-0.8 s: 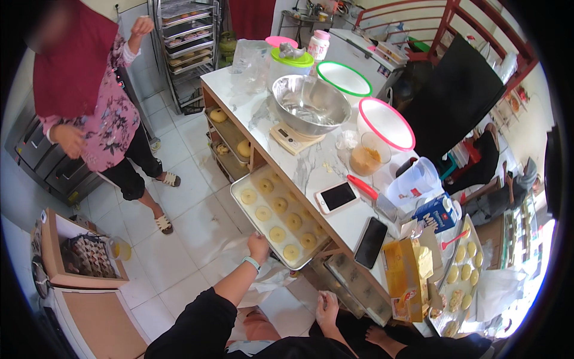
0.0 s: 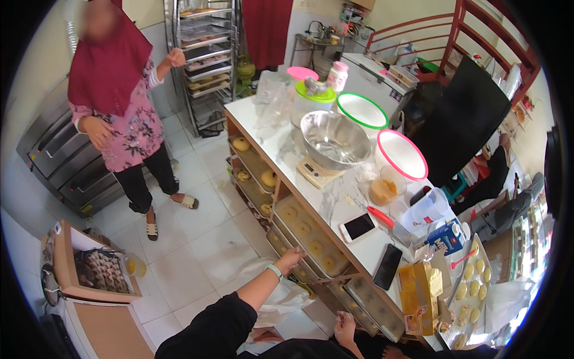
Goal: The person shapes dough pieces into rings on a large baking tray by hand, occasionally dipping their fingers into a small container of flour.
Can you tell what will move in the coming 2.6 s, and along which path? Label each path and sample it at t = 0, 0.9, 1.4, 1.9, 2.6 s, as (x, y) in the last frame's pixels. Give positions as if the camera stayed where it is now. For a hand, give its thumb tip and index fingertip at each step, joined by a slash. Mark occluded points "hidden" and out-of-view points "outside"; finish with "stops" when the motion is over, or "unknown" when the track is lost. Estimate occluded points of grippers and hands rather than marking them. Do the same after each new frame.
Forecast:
left hand: (304, 254)/(303, 252) outside (165, 234)/(167, 234) (140, 253)/(139, 258) (186, 149)/(186, 154)
right hand: (338, 318)/(339, 314) (273, 281)/(273, 280) (267, 273)/(268, 273) (211, 176)/(212, 176) (242, 183)/(243, 187)

